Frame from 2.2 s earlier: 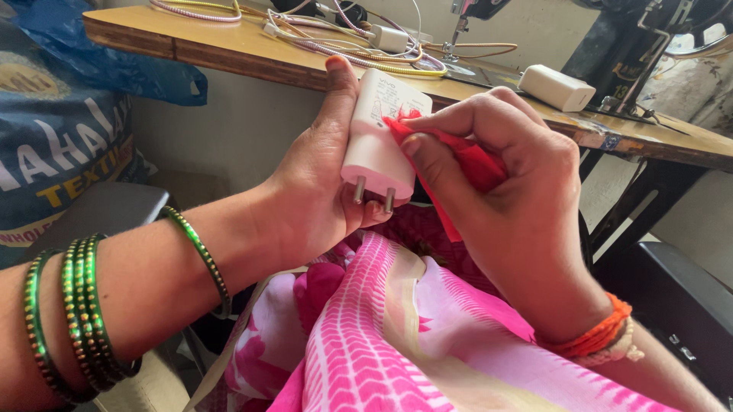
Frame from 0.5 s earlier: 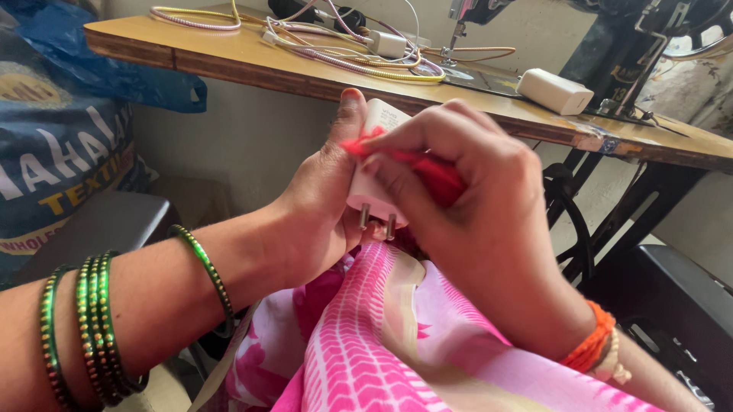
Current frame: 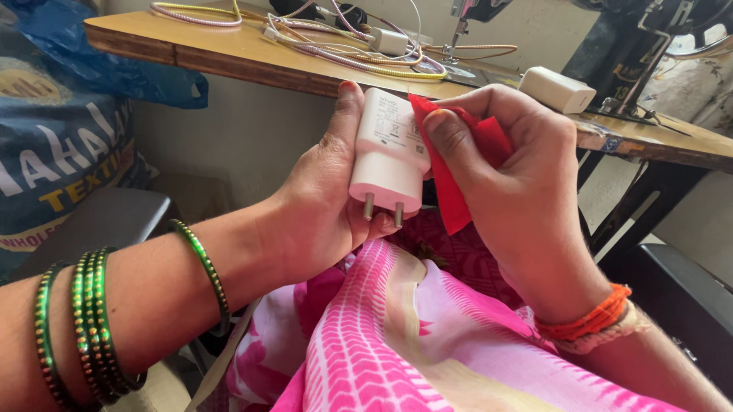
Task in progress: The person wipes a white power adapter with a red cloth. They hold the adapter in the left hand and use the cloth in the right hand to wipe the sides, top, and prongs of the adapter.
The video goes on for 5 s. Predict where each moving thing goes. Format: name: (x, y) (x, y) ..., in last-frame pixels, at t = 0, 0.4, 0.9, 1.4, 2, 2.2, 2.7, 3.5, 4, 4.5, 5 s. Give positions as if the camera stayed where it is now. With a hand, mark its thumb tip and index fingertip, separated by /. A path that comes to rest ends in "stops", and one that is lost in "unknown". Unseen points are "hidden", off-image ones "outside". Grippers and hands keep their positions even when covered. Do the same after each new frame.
white power adapter: (392, 149) (389, 144) (387, 138) (382, 136) (393, 140) (391, 140) (386, 137) (384, 136) (386, 140) (392, 148) (398, 151)
red cloth: (467, 149) (467, 161) (466, 154) (443, 161) (473, 135) (470, 140) (459, 147) (469, 142) (471, 142) (470, 146) (483, 138)
left hand: (341, 85)/(409, 139) (338, 82)/(402, 135) (333, 78)/(402, 124) (335, 72)/(401, 127) (339, 75)/(415, 131) (341, 72)/(411, 128) (336, 74)/(403, 122) (332, 71)/(405, 126) (336, 73)/(407, 128) (346, 80)/(416, 135) (351, 82)/(427, 134)
right hand: (426, 111)/(425, 118) (411, 128)/(420, 123) (425, 120)/(424, 123) (396, 146)/(398, 133) (425, 106)/(428, 107) (418, 121)/(424, 115) (415, 138)/(417, 131) (422, 113)/(425, 117) (419, 110)/(425, 105) (423, 118)/(427, 122) (441, 104)/(441, 107)

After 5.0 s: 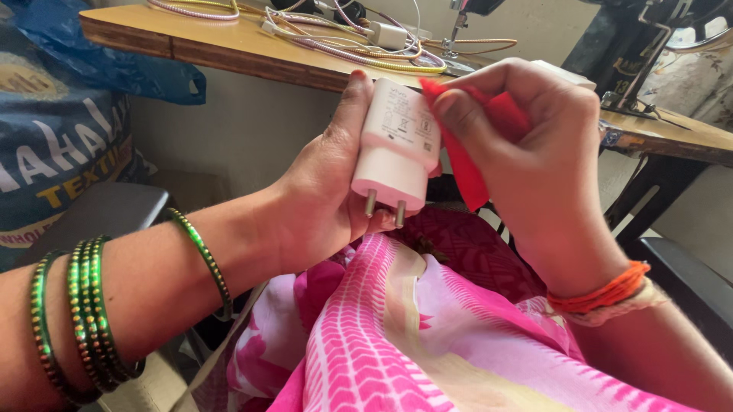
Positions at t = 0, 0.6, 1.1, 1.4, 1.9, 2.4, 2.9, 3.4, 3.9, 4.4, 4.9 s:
white power adapter: (397, 142) (388, 140) (380, 142) (389, 147) (391, 165) (384, 158) (394, 139) (378, 146) (381, 149) (362, 148) (351, 121)
red cloth: (483, 128) (467, 136) (444, 149) (471, 134) (454, 147) (448, 152) (459, 128) (429, 140) (432, 132) (397, 150) (424, 169)
left hand: (349, 71)/(426, 125) (341, 73)/(412, 133) (338, 75)/(397, 134) (340, 80)/(415, 137) (353, 95)/(409, 159) (352, 116)/(399, 152) (355, 108)/(398, 153) (348, 87)/(388, 149) (364, 75)/(398, 147) (346, 82)/(387, 147) (333, 69)/(377, 119)
right hand: (440, 93)/(441, 96) (428, 108)/(427, 113) (404, 148)/(402, 131) (430, 107)/(432, 106) (420, 142)/(399, 122) (427, 119)/(420, 119) (444, 85)/(438, 82) (409, 110)/(411, 100) (416, 101)/(420, 100) (389, 172)/(365, 134) (405, 159)/(387, 134)

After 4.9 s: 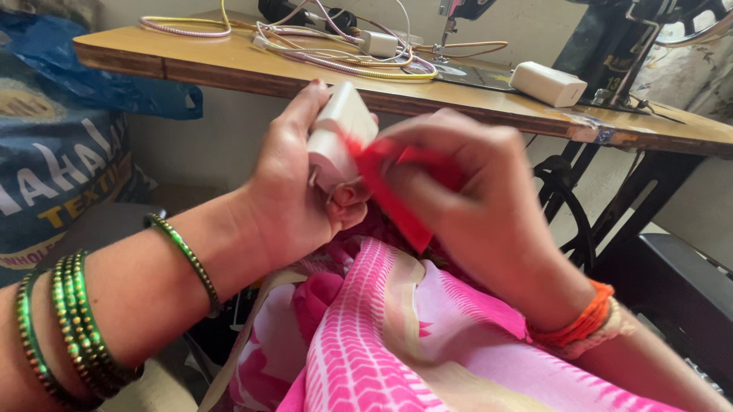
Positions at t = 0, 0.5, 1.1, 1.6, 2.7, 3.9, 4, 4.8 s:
white power adapter: (339, 134) (344, 136) (363, 143) (370, 144) (365, 151) (376, 170) (371, 171) (381, 174)
red cloth: (410, 179) (400, 175) (416, 131) (423, 130) (405, 163) (416, 158) (412, 162) (429, 151)
left hand: (319, 84)/(364, 131) (329, 82)/(362, 139) (340, 80)/(382, 136) (338, 87)/(391, 155) (342, 86)/(397, 149) (351, 109)/(403, 176) (349, 106)/(401, 174) (353, 114)/(395, 188)
right hand: (391, 169)/(372, 146) (381, 168)/(370, 150) (398, 119)/(389, 110) (401, 108)/(397, 101) (381, 162)/(380, 137) (391, 146)/(389, 132) (388, 156)/(384, 134) (398, 143)/(397, 125)

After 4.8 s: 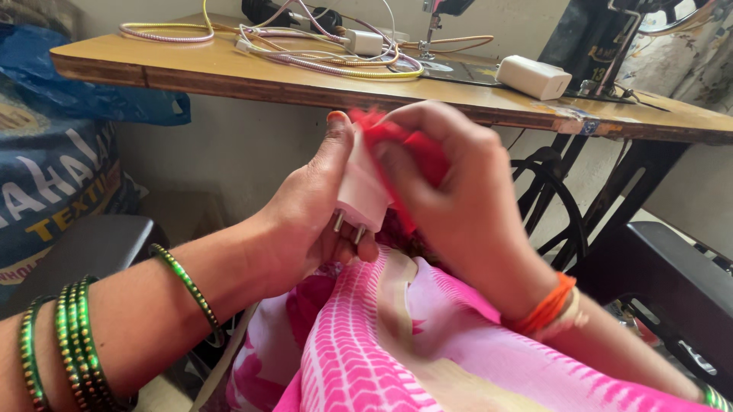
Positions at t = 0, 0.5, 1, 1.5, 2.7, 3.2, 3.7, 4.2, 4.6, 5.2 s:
white power adapter: (365, 177) (354, 176) (347, 182) (349, 177) (347, 172) (344, 174) (340, 174) (339, 171) (339, 167) (348, 167)
red cloth: (410, 154) (394, 166) (382, 178) (393, 170) (391, 163) (386, 170) (379, 174) (380, 173) (375, 182) (393, 168)
left hand: (334, 119)/(380, 191) (323, 117)/(380, 171) (324, 120)/(373, 184) (322, 117)/(372, 191) (315, 103)/(381, 158) (316, 110)/(373, 171) (315, 111)/(360, 166) (311, 114)/(361, 164) (320, 102)/(366, 174) (321, 116)/(378, 160)
right hand: (379, 147)/(378, 129) (368, 165)/(364, 142) (361, 180)/(358, 151) (364, 160)/(363, 145) (368, 155)/(363, 141) (362, 169)/(364, 150) (350, 171)/(349, 151) (349, 169)/(349, 145) (347, 182)/(350, 156) (365, 163)/(362, 140)

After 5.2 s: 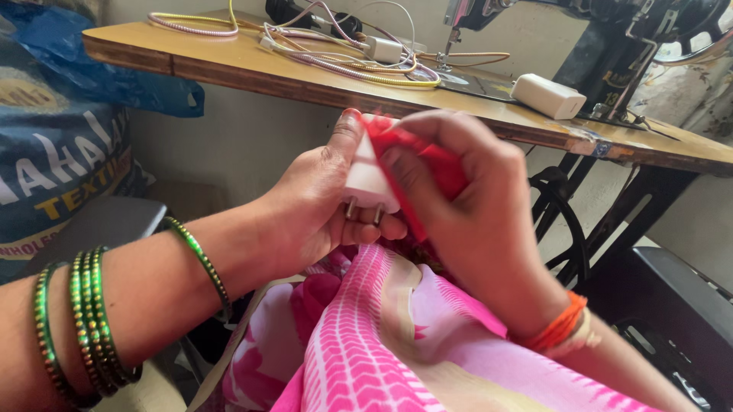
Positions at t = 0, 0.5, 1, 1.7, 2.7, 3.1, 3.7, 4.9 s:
white power adapter: (370, 164) (363, 155) (359, 156) (375, 157) (389, 152) (398, 145) (369, 173) (395, 160)
red cloth: (420, 166) (407, 164) (397, 161) (426, 150) (436, 154) (452, 138) (405, 152) (443, 160)
left hand: (349, 110)/(399, 159) (335, 109)/(383, 152) (337, 108)/(382, 156) (348, 114)/(389, 163) (368, 103)/(394, 141) (375, 108)/(395, 133) (343, 101)/(412, 151) (417, 142)/(421, 131)
right hand: (394, 159)/(392, 137) (387, 165)/(388, 144) (388, 164)/(389, 145) (414, 143)/(413, 129) (451, 125)/(424, 125) (402, 155)/(426, 122) (406, 163)/(402, 129) (422, 144)/(415, 141)

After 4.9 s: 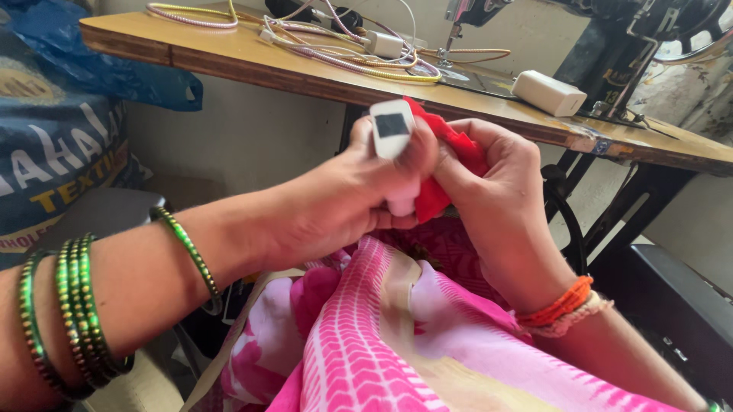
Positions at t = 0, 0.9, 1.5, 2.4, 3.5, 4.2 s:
white power adapter: (396, 154) (391, 190) (384, 175) (395, 160) (377, 190) (368, 191)
red cloth: (444, 154) (441, 151) (446, 149) (479, 137) (416, 172) (407, 177)
left hand: (418, 136)/(422, 126) (426, 221)/(399, 163) (396, 215)/(403, 187) (399, 225)/(426, 175) (374, 230)/(390, 214) (374, 233)/(389, 219)
right hand: (423, 138)/(416, 135) (419, 141)/(414, 134) (422, 137)/(416, 139) (491, 102)/(472, 105) (384, 158)/(387, 159) (381, 165)/(381, 169)

